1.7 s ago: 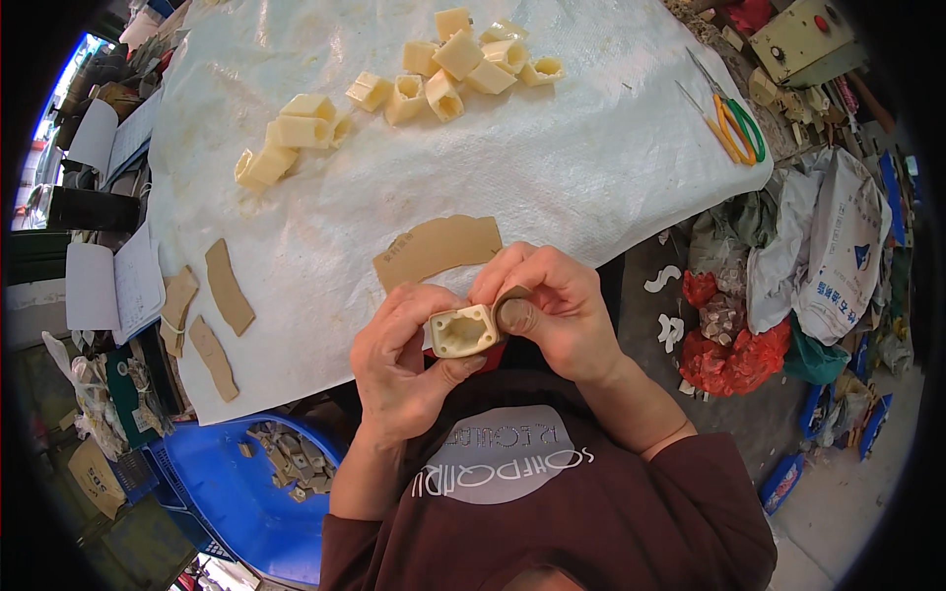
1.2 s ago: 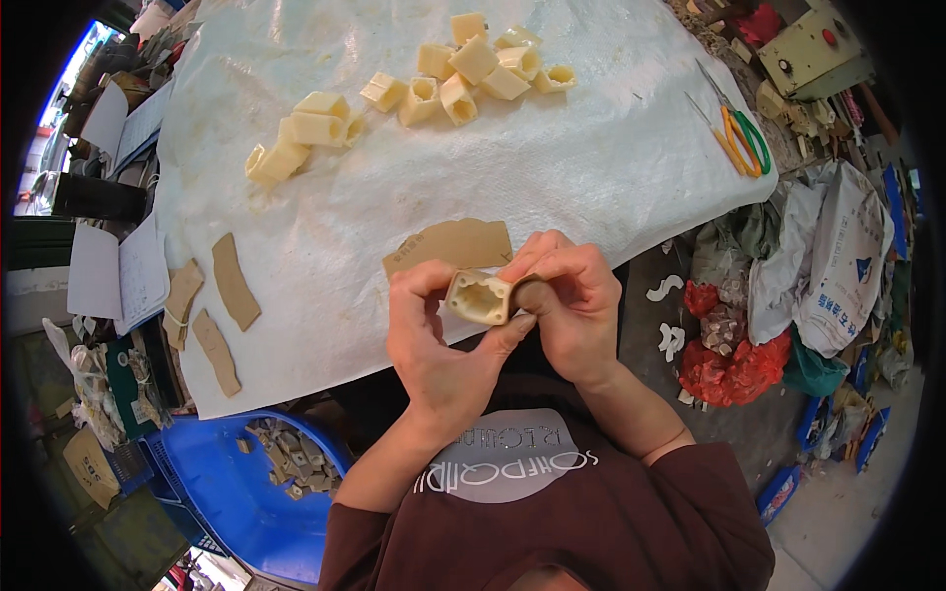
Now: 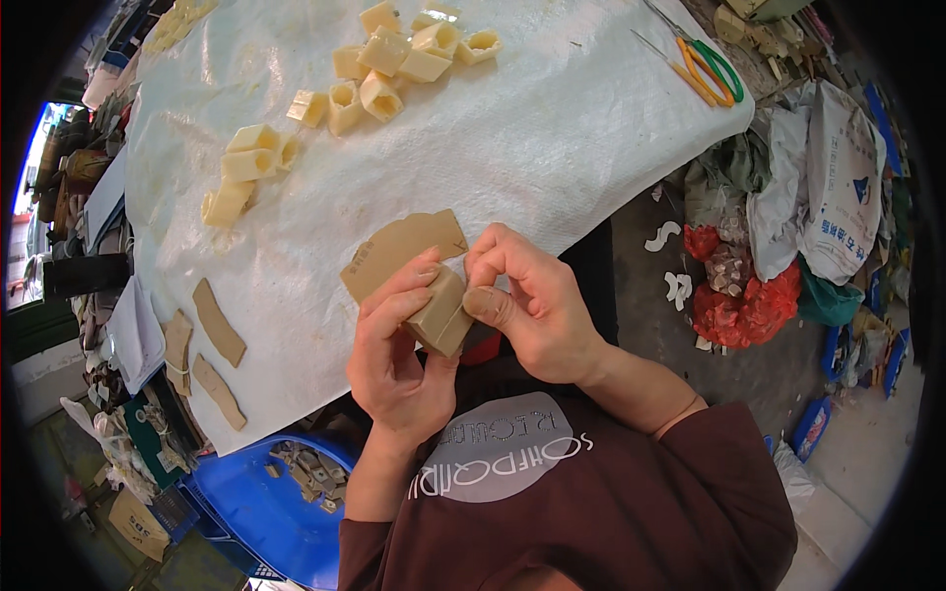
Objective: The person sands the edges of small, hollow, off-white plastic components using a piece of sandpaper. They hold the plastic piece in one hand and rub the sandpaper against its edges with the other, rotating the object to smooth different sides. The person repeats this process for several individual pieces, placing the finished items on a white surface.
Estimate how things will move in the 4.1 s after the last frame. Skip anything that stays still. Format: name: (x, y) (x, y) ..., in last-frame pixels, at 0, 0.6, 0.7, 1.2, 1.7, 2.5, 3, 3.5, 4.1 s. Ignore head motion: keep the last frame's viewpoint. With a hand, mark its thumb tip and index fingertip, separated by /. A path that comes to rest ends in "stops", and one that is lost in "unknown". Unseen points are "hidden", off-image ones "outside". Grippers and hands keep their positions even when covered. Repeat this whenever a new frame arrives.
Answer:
hollow off-white plastic heel block: (442, 312) (441, 333) (449, 327) (442, 312) (442, 302) (430, 306) (436, 311) (449, 312) (438, 313)
tan curved sheet piece: (445, 315) (441, 338) (449, 331) (443, 315) (444, 303) (420, 310) (414, 311) (458, 332) (438, 300)
left hand: (467, 322)/(426, 294) (491, 338)/(419, 326) (491, 329)/(423, 324) (481, 301)/(419, 308) (474, 289)/(422, 298) (459, 333)/(404, 281) (423, 349)/(409, 271) (455, 362)/(441, 247) (439, 334)/(446, 266)
right hand: (461, 304)/(479, 299) (468, 314)/(429, 270) (468, 299)/(426, 262) (467, 290)/(437, 273) (455, 309)/(434, 267) (463, 325)/(431, 265) (494, 281)/(435, 260) (451, 342)/(434, 301) (466, 314)/(430, 296)

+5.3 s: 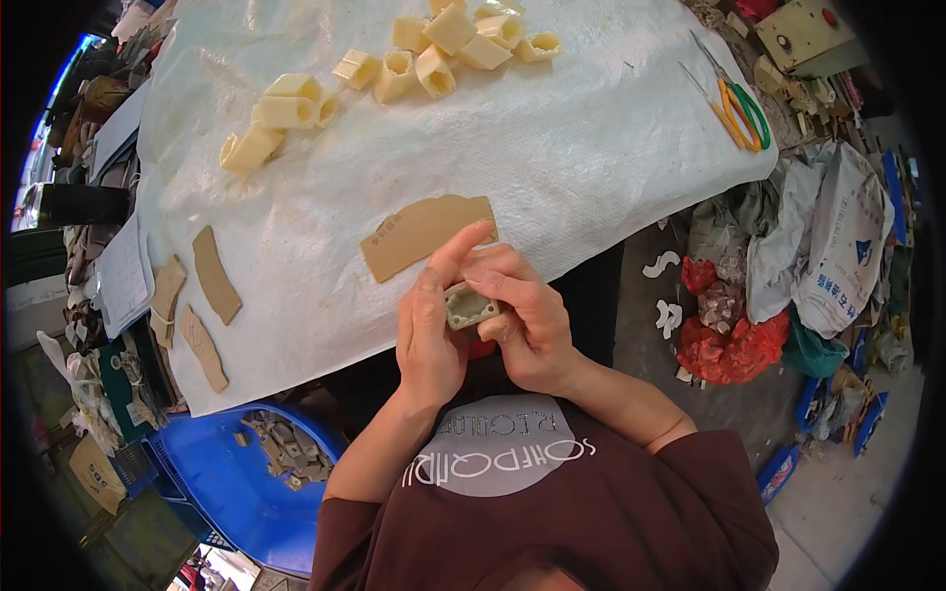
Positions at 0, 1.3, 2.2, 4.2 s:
hollow off-white plastic heel block: (470, 306) (475, 280) (473, 305) (482, 305)
tan curved sheet piece: (467, 291) (474, 261) (474, 288) (484, 289)
left hand: (422, 272)/(475, 229) (468, 299)/(476, 240) (471, 327)/(476, 278) (445, 272)/(488, 261)
right hand: (472, 319)/(469, 283) (494, 293)/(492, 261) (511, 286)/(500, 268) (508, 283)/(459, 269)

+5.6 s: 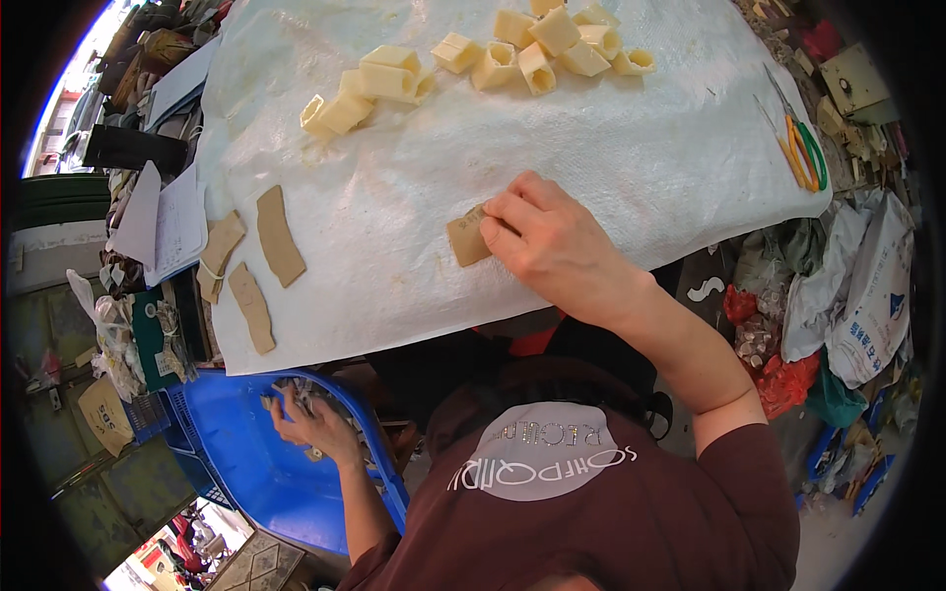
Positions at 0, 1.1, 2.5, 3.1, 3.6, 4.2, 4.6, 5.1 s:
hollow off-white plastic heel block: (386, 83) (386, 83) (491, 291) (509, 317) (514, 322) (535, 314) (521, 297) (494, 289)
tan curved sheet piece: (488, 230) (645, 164) (562, 311) (552, 318) (555, 316) (573, 303) (560, 296) (535, 286)
left hand: (313, 402)/(292, 388) (410, 134)/(373, 88) (513, 313)/(489, 255) (518, 348)/(523, 283) (522, 354)/(531, 288) (530, 338)/(546, 276) (536, 340)/(535, 264) (520, 295)/(488, 245)
right hand: (510, 250)/(506, 235) (674, 131)/(645, 118) (559, 321)/(569, 303) (546, 327)/(562, 314) (553, 323)/(566, 311) (559, 303)/(569, 283) (554, 323)/(549, 267) (528, 401)/(532, 352)

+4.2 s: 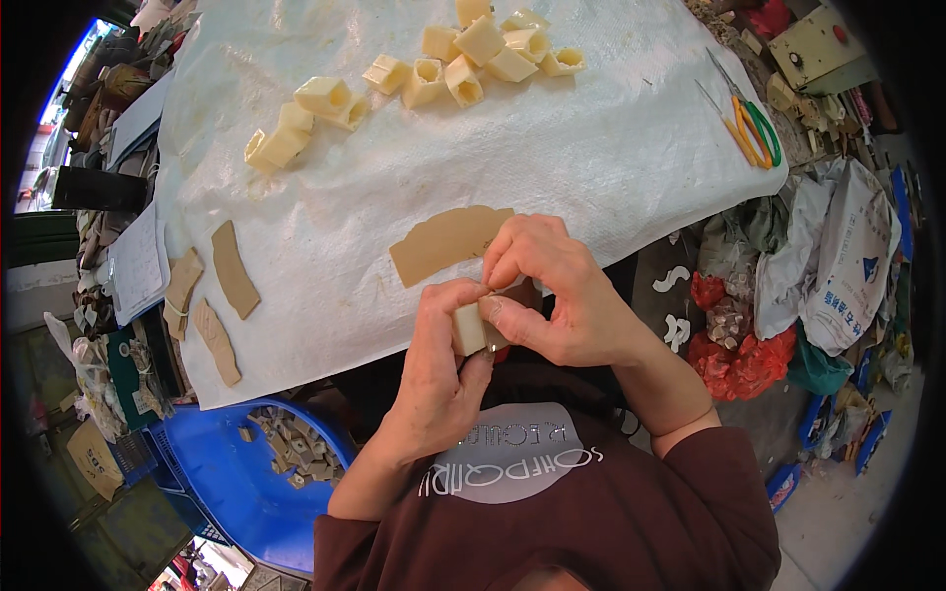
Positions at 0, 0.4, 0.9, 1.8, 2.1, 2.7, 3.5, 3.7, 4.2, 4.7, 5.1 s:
hollow off-white plastic heel block: (475, 327) (460, 311) (427, 306) (471, 336) (472, 315) (480, 319) (475, 335) (480, 325) (480, 306) (484, 314) (489, 302)
tan curved sheet piece: (510, 312) (497, 306) (469, 299) (534, 288) (540, 288) (526, 292) (516, 303) (520, 297) (514, 304) (494, 307) (487, 307)
left hand: (475, 350)/(480, 288) (480, 352)/(471, 277) (454, 309)/(421, 264) (482, 368)/(461, 337) (495, 349)/(468, 316) (497, 353)/(470, 299) (495, 364)/(473, 309) (502, 350)/(474, 286) (510, 326)/(471, 268) (510, 327)/(485, 277) (510, 319)/(479, 284)
right hand: (496, 313)/(503, 293) (495, 333)/(481, 279) (478, 412)/(473, 365) (508, 306)/(502, 297) (510, 316)/(500, 304) (500, 305)/(513, 291) (503, 316)/(508, 310) (506, 308)/(511, 299) (504, 309)/(520, 296) (492, 344)/(524, 317) (510, 320)/(526, 310)

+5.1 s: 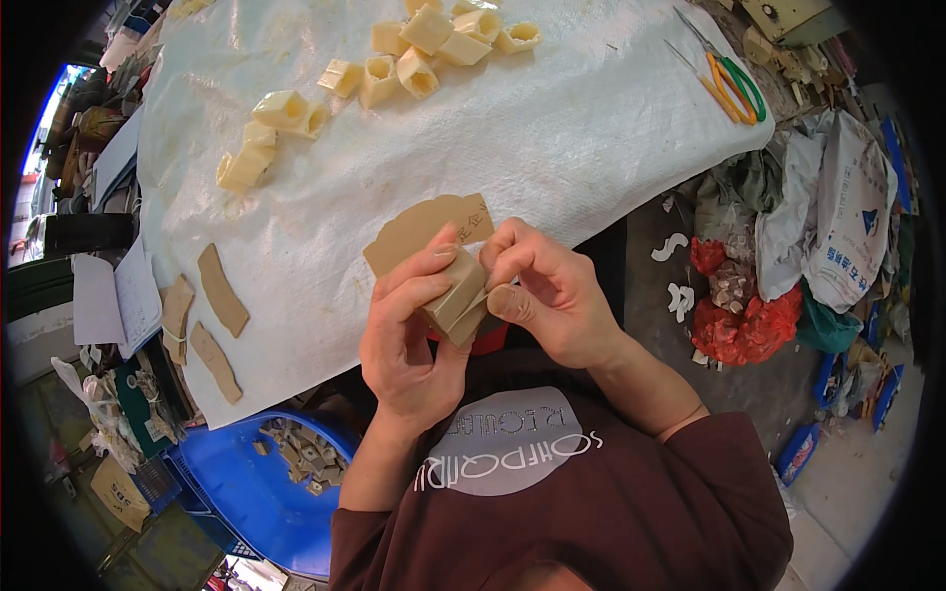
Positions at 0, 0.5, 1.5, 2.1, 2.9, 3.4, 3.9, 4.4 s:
hollow off-white plastic heel block: (457, 295) (467, 310) (470, 319) (475, 308) (470, 294) (474, 292) (474, 289) (472, 284)
tan curved sheet piece: (458, 300) (469, 313) (470, 322) (474, 313) (469, 297) (474, 295) (475, 292) (473, 287)
left hand: (484, 310)/(445, 278) (498, 324)/(458, 299) (505, 328)/(452, 308) (501, 305)/(453, 296) (506, 296)/(452, 289) (509, 292)/(459, 289) (504, 286)/(461, 287) (501, 285)/(454, 281)
right hand: (482, 311)/(500, 298) (487, 298)/(506, 301) (501, 283)/(477, 270) (513, 260)/(471, 240) (497, 277)/(464, 257) (499, 282)/(470, 261) (488, 298)/(467, 256) (470, 326)/(465, 247)

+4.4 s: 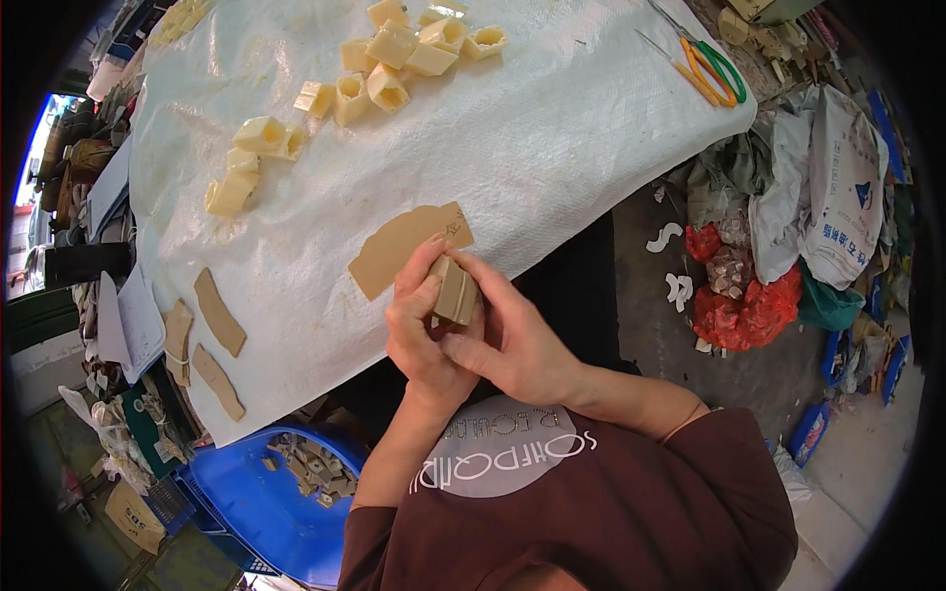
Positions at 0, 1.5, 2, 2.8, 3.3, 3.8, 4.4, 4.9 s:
hollow off-white plastic heel block: (454, 291) (468, 314) (467, 316) (451, 302) (465, 304) (439, 305) (434, 321) (441, 321)
tan curved sheet piece: (455, 294) (468, 317) (467, 320) (445, 305) (454, 305) (452, 321) (433, 309) (436, 307)
left hand: (484, 290)/(435, 290) (499, 313)/(449, 310) (506, 318)/(451, 303) (461, 334)/(433, 278) (445, 339)/(445, 264) (445, 351)/(434, 246) (438, 346)/(465, 274) (416, 330)/(439, 250)
right hand: (454, 332)/(446, 255) (489, 285)/(473, 284) (475, 317)/(464, 259) (475, 301)/(463, 271) (485, 328)/(448, 258) (461, 329)/(425, 276) (460, 315)/(434, 292) (458, 348)/(438, 304)

